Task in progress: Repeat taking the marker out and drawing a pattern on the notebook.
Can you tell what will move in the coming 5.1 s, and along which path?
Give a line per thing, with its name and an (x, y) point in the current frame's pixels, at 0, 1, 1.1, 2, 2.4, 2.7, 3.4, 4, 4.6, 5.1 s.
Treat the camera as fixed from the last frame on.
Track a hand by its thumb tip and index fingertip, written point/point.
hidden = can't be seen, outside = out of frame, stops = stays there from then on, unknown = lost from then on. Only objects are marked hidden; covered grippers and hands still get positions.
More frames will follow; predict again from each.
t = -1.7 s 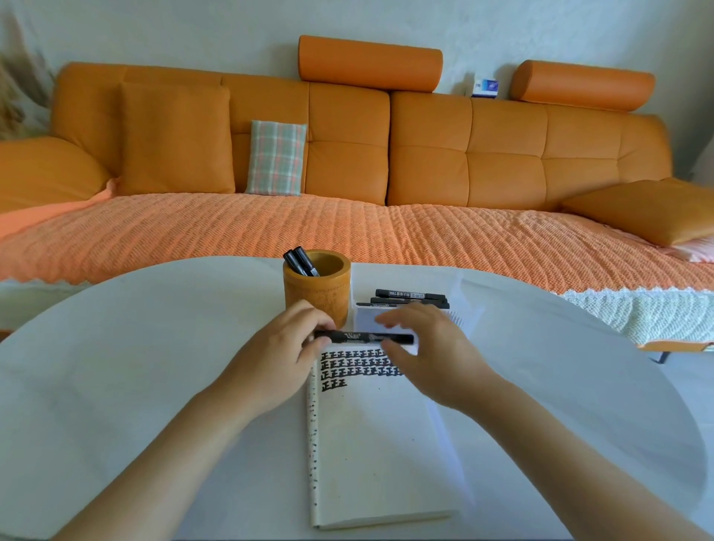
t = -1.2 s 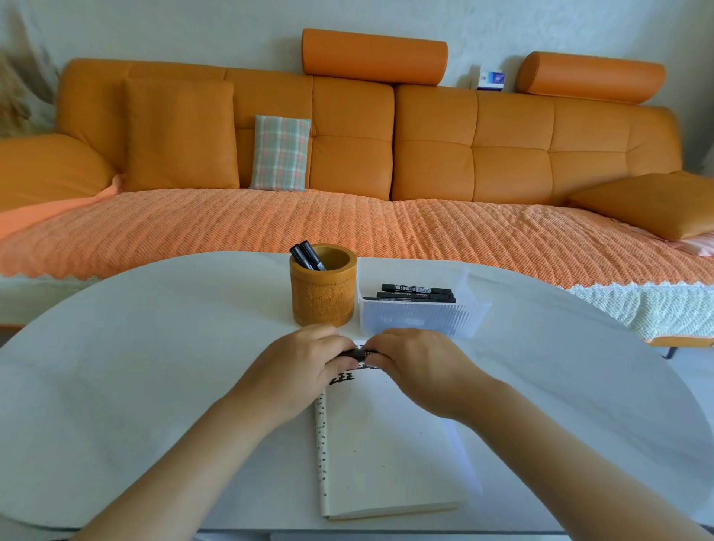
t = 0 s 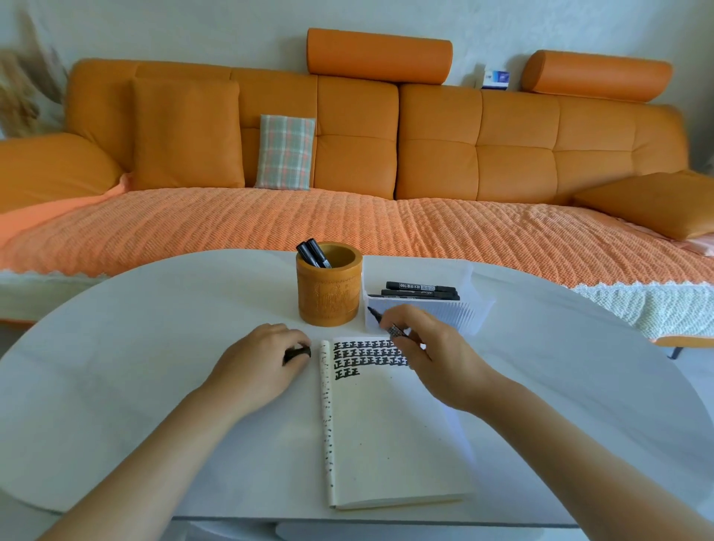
black marker: (399, 330) (406, 352) (406, 354) (403, 361) (402, 364) (401, 367) (410, 352) (393, 354) (364, 346) (361, 353)
black marker cap: (296, 352) hidden hidden hidden hidden hidden hidden (305, 337) (328, 343) (336, 353)
left hand: (308, 347)/(314, 337) (358, 386)/(344, 329) (358, 385)/(344, 329) (360, 385)/(344, 330) (360, 385)/(344, 330) (359, 385)/(345, 330) (357, 368)/(343, 323) (311, 337)/(315, 332) (334, 347)/(341, 337) (341, 352)/(342, 351)
right hand: (401, 335)/(380, 328) (375, 358)/(380, 359) (374, 361)/(383, 361) (370, 369)/(384, 370) (372, 372)/(384, 373) (370, 373)/(380, 373) (376, 354)/(380, 353) (392, 342)/(374, 355) (376, 348)/(363, 339) (362, 354)/(362, 352)

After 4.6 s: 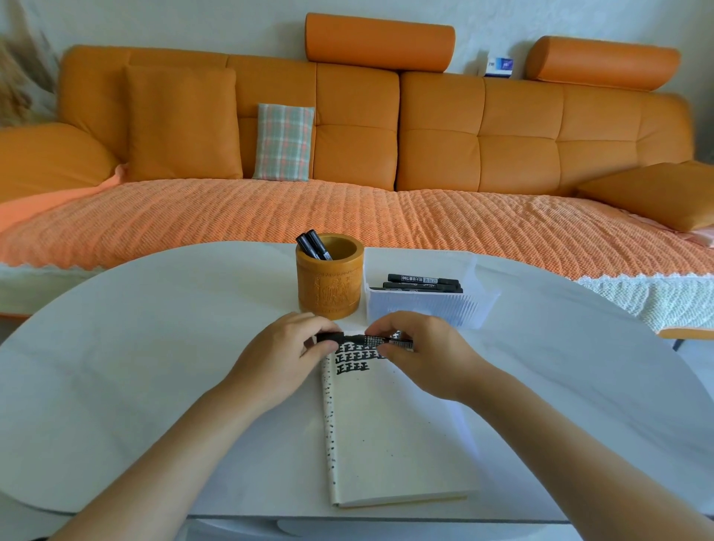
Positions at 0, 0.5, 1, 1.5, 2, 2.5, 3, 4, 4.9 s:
black marker: (366, 340) (364, 347) (363, 342) (375, 294) (333, 225) (323, 240) stops
black marker: hidden hidden hidden hidden hidden hidden hidden (390, 321) (382, 339)
black marker cap: (329, 338) (338, 347) (346, 341) (350, 279) (329, 204) (315, 227) stops
left hand: (335, 341)/(343, 331) (342, 347)/(343, 345) (353, 342)/(347, 345) (345, 356)/(335, 315) (346, 383)/(334, 326) (353, 399)/(336, 321) (353, 362)/(344, 318) (372, 345)/(375, 324) (371, 340)/(365, 337)
right hand: (379, 342)/(365, 334) (364, 348)/(364, 346) (364, 343)/(358, 351) (373, 300)/(361, 290) (333, 226)/(328, 220) (380, 241)/(371, 247) (417, 285)/(405, 285) (395, 326)/(396, 312) (378, 338)/(387, 346)

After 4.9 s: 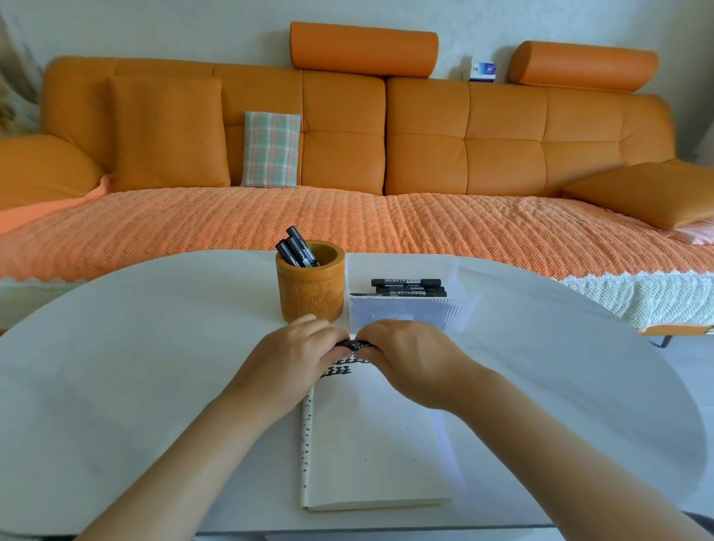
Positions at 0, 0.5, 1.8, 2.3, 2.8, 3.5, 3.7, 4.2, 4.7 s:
black marker: (361, 346) (361, 346) (377, 339) (392, 330) (394, 356) (389, 362) stops
black marker cap: (343, 345) (344, 345) (288, 351) hidden hidden hidden hidden hidden hidden
left hand: (349, 347)/(345, 344) (347, 348)/(351, 351) (306, 339)/(310, 335) (346, 389)/(338, 329) (350, 381)/(338, 325) stops
right hand: (356, 345)/(367, 353) (360, 345)/(370, 351) (395, 338)/(352, 324) (377, 335)/(360, 325) (360, 362)/(372, 365) (359, 368)/(375, 369) (360, 367)/(377, 368) (361, 369)/(376, 370) (361, 374)/(373, 372)

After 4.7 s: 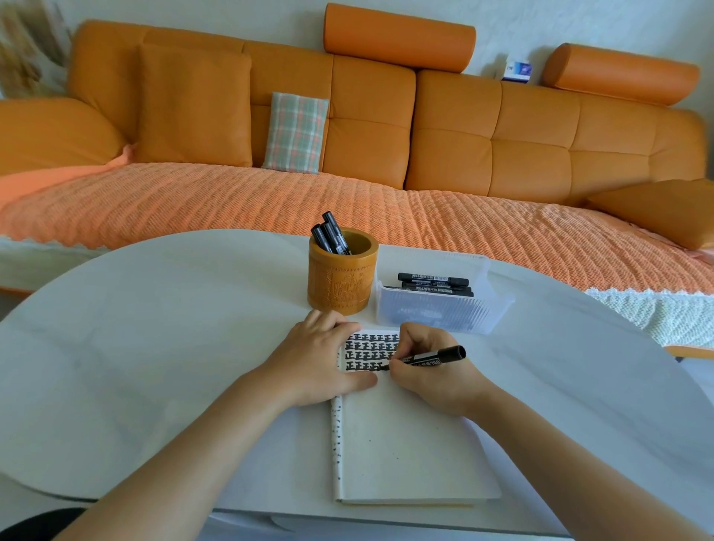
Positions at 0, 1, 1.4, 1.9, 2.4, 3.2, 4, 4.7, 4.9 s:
black marker: (424, 359) (393, 335) (386, 336) (377, 339) (392, 272) (351, 236) hidden hidden hidden
black marker: hidden hidden hidden hidden hidden hidden hidden (412, 258) (418, 285)
black marker cap: hidden (326, 324) (342, 332) (349, 336) (372, 254) (349, 224) hidden hidden hidden
black marker cap: hidden hidden hidden hidden hidden hidden hidden (404, 295) (392, 306)
left hand: (380, 373)/(366, 316) (331, 327)/(332, 323) (344, 333)/(353, 329) (351, 334)/(355, 346) (329, 243)/(342, 231) (323, 226)/(328, 219) (356, 231)/(362, 213) (364, 257)/(377, 244) (387, 309)/(391, 283)
right hand: (391, 367)/(405, 366) (392, 340)/(388, 325) (390, 339)/(384, 329) (381, 336)/(372, 342) (391, 273)/(384, 276) (352, 241)/(343, 237) (405, 293)/(400, 289) (414, 253)/(415, 254) (419, 290)/(413, 287)

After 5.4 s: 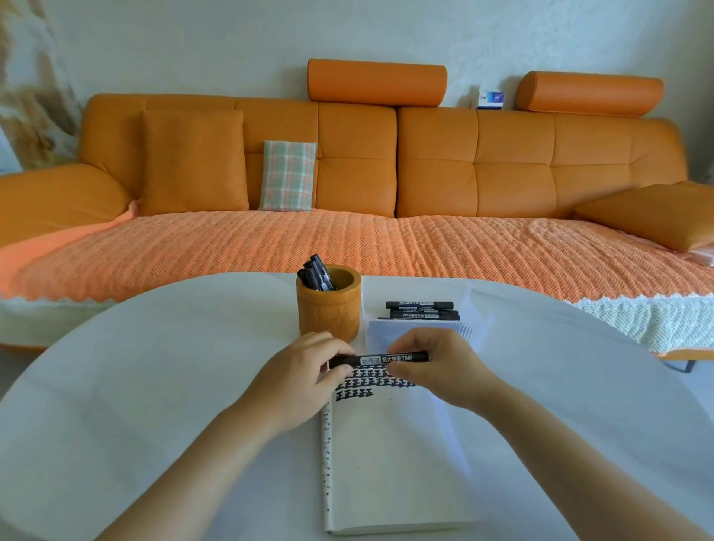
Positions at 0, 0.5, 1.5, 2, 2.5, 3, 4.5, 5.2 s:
black marker: (379, 359) (378, 373) (381, 374) (378, 376) (405, 362) (402, 361) (415, 384) (416, 387)
black marker cap: (344, 360) (354, 373) (361, 373) (358, 376) (303, 372) hidden hidden hidden
left hand: (350, 363)/(360, 356) (368, 381)/(369, 368) (362, 367)/(366, 379) (358, 364)/(356, 390) (316, 368)/(322, 360) (331, 366)/(328, 353) (368, 410)/(349, 347) (368, 410)/(349, 347)
right hand: (390, 367)/(392, 359) (377, 369)/(382, 377) (383, 375)/(398, 380) (383, 375)/(395, 377) (405, 359)/(389, 358) (417, 375)/(378, 350) (386, 388)/(401, 389) (383, 392)/(399, 394)

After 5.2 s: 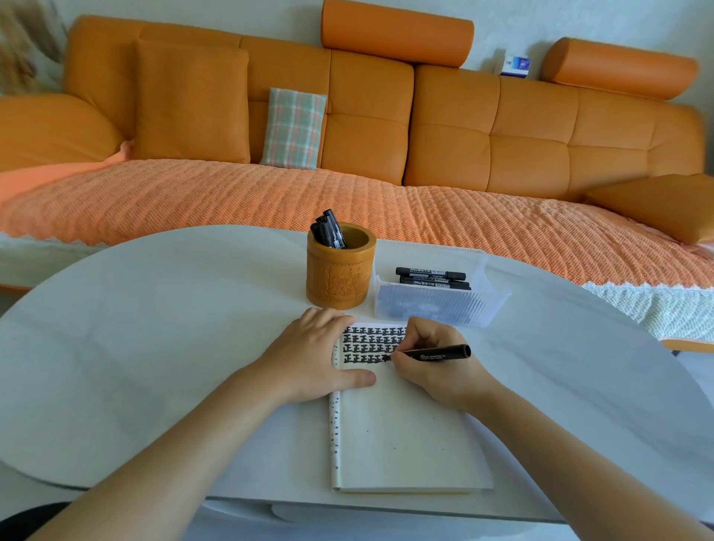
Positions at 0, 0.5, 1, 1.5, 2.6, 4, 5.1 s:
black marker: (428, 354) (431, 355) (429, 323) (396, 335) (377, 333) (356, 197) (339, 237)
black marker cap: hidden hidden hidden (316, 328) (342, 330) (352, 163) (337, 230)
left hand: (378, 373)/(360, 309) (378, 374)/(359, 311) (332, 332)/(339, 299) (315, 331)/(315, 328) (346, 325)/(347, 343) (347, 264)/(328, 231) (352, 269)/(324, 223)
right hand: (393, 356)/(411, 360) (399, 361)/(412, 362) (414, 327)/(393, 308) (397, 341)/(393, 326) (382, 339)/(377, 331) (351, 193)/(354, 185) (415, 267)/(401, 268)

